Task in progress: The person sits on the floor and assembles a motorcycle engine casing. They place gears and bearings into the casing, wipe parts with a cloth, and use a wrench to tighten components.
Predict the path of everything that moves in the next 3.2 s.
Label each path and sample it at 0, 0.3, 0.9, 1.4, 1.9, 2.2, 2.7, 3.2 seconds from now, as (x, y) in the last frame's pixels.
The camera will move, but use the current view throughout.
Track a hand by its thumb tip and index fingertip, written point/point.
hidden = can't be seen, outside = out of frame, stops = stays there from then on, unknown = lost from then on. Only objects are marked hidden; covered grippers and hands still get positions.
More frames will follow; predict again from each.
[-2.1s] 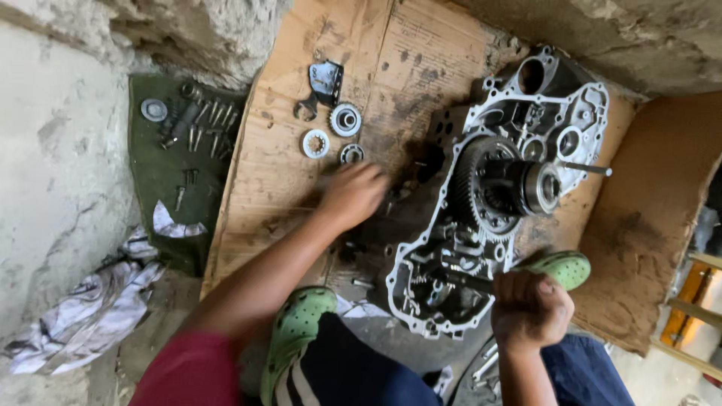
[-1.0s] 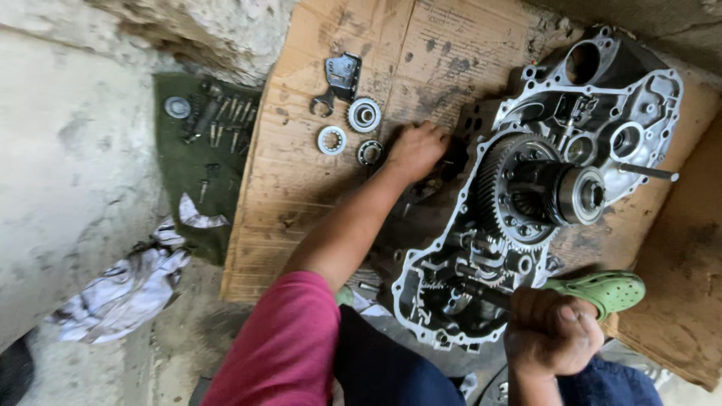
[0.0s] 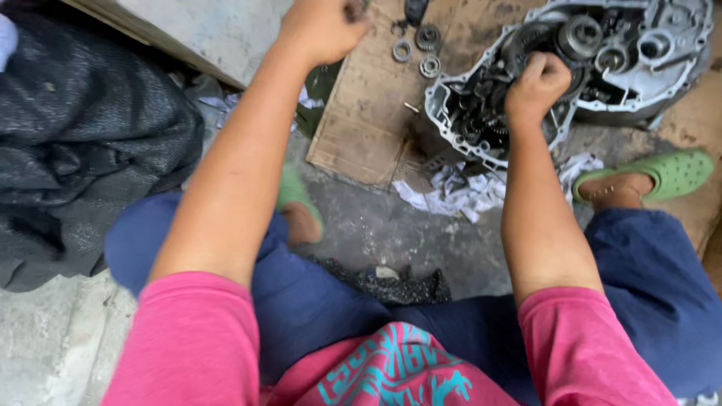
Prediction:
large stained cardboard sheet: (485, 56) (477, 63) (503, 65) (533, 22) (532, 19) (510, 45) (476, 49) (565, 131)
left hand: (376, 19)/(359, 13) (340, 125)/(318, 114) (396, 140)/(386, 139) (456, 97)/(445, 99) (462, 95)/(449, 96) (388, 122)/(380, 128) (331, 134)/(316, 117) (371, 55)/(365, 35)
right hand: (542, 41)/(531, 63) (558, 64)/(548, 79) (643, 86)/(622, 103) (696, 66)/(679, 86) (681, 46)/(658, 64) (609, 63)/(610, 53) (532, 44)/(521, 59) (471, 18)/(465, 33)

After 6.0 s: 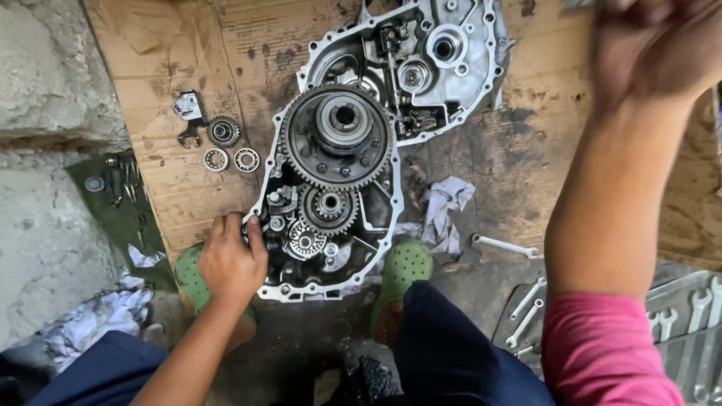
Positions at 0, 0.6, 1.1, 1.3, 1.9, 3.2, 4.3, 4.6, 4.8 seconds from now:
short steel rod: hidden (552, 143) (476, 184) (477, 187) (474, 256) (338, 244) (349, 231) (350, 233) (353, 227)
left hand: (253, 219)/(242, 223) (256, 209)/(243, 214) (258, 213)/(244, 219) (257, 210)/(244, 215) (258, 206)/(243, 210) (272, 206)/(257, 208) (277, 196)/(262, 200) (290, 191)/(276, 195) (293, 187)/(279, 190)

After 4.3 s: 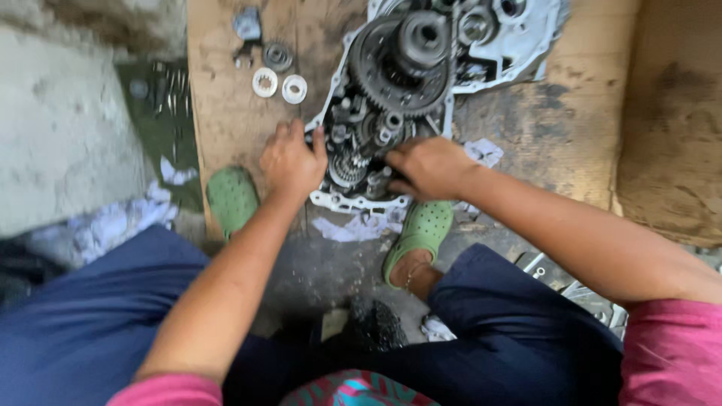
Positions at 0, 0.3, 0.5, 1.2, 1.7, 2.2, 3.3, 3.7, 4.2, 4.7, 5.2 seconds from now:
left hand: (320, 129)/(302, 133) (332, 127)/(316, 131) (336, 123)/(319, 127) (343, 118)/(326, 121) (345, 119)/(329, 122) (345, 117)/(328, 121) (335, 103)/(316, 104) stops
right hand: (394, 187)/(394, 166) (391, 177)/(403, 166) (393, 172)/(411, 169) (400, 166)/(414, 161) (402, 165)/(415, 157) (406, 165)/(416, 156) (386, 147)/(404, 147) stops

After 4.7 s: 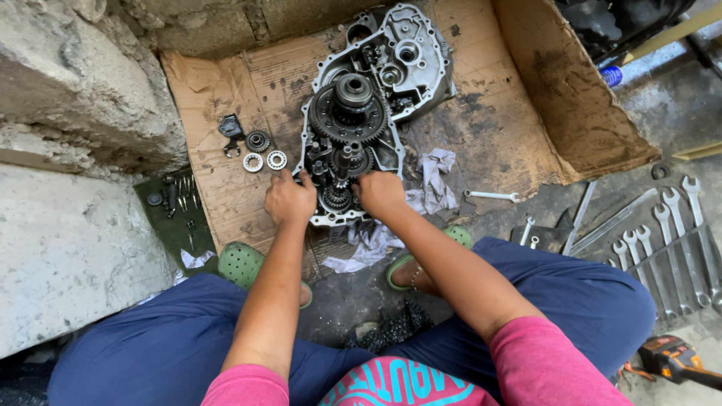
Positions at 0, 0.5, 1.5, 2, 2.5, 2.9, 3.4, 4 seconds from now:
dark metal bracket with forked end: (230, 131) (230, 131) (230, 131) (248, 120) (401, 32) (397, 36) (405, 41) (412, 37)
left hand: (304, 172)/(289, 178) (305, 171)/(291, 177) (236, 183)/(213, 176) (219, 151)/(224, 156) (360, 54)/(364, 59) (358, 51)/(358, 59) (370, 56)/(359, 52) (375, 58)/(356, 53)
right hand: (353, 187)/(364, 187) (356, 188)/(367, 187) (475, 152)/(479, 151) (458, 149)/(461, 150) (443, 103)/(444, 104) (451, 111)/(451, 114) (444, 107)/(444, 110) (418, 72)/(420, 60)

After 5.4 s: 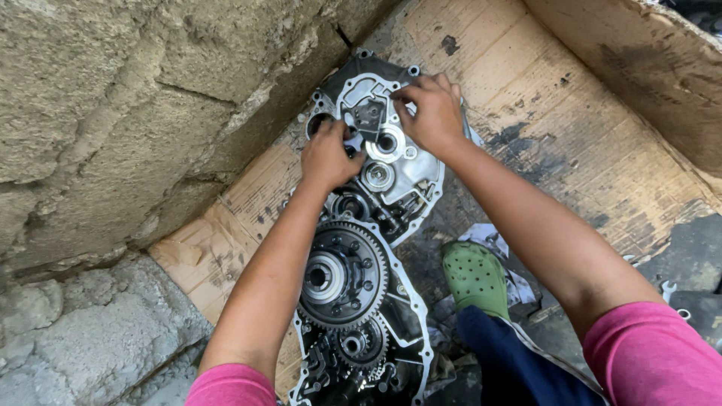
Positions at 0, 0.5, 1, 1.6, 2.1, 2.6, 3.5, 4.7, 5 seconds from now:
dark metal bracket with forked end: (365, 120) (362, 119) (364, 108) (370, 114) (363, 109) (367, 100) (361, 110) (349, 114) (364, 115)
left hand: (363, 155)/(345, 135) (339, 122)/(335, 117) (344, 126)/(345, 117) (343, 151)/(349, 125) (341, 138)/(337, 115) (361, 106)/(345, 94) (358, 119)/(333, 105) (320, 119)/(317, 118) (337, 123)/(334, 120)
right hand: (398, 106)/(396, 99) (413, 110)/(410, 104) (410, 114)/(407, 106) (399, 129)/(389, 109) (408, 124)/(402, 112) (416, 126)/(408, 115) (412, 125)/(403, 112) (406, 114)/(401, 105) (394, 107)/(386, 101)

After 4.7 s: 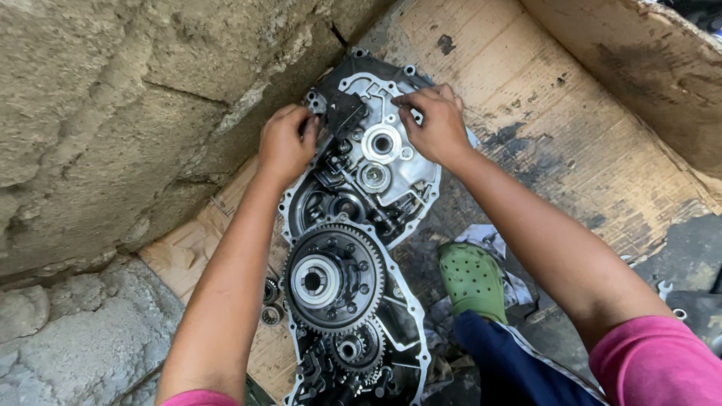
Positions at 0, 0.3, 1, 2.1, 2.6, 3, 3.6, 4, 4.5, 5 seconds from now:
dark metal bracket with forked end: (343, 115) (359, 116) (356, 104) (342, 122) (274, 162) (214, 299) outside (335, 391) (473, 336) (489, 221)
left hand: (314, 120)/(310, 119) (331, 125)/(327, 121) (327, 127)/(329, 108) (330, 143)/(318, 136) (261, 186)/(269, 199) (198, 332)/(234, 335) outside outside outside outside
right hand: (401, 115)/(396, 106) (389, 107)/(381, 101) (381, 101)/(371, 88) (420, 117)/(417, 82) (484, 125)/(473, 89) unknown

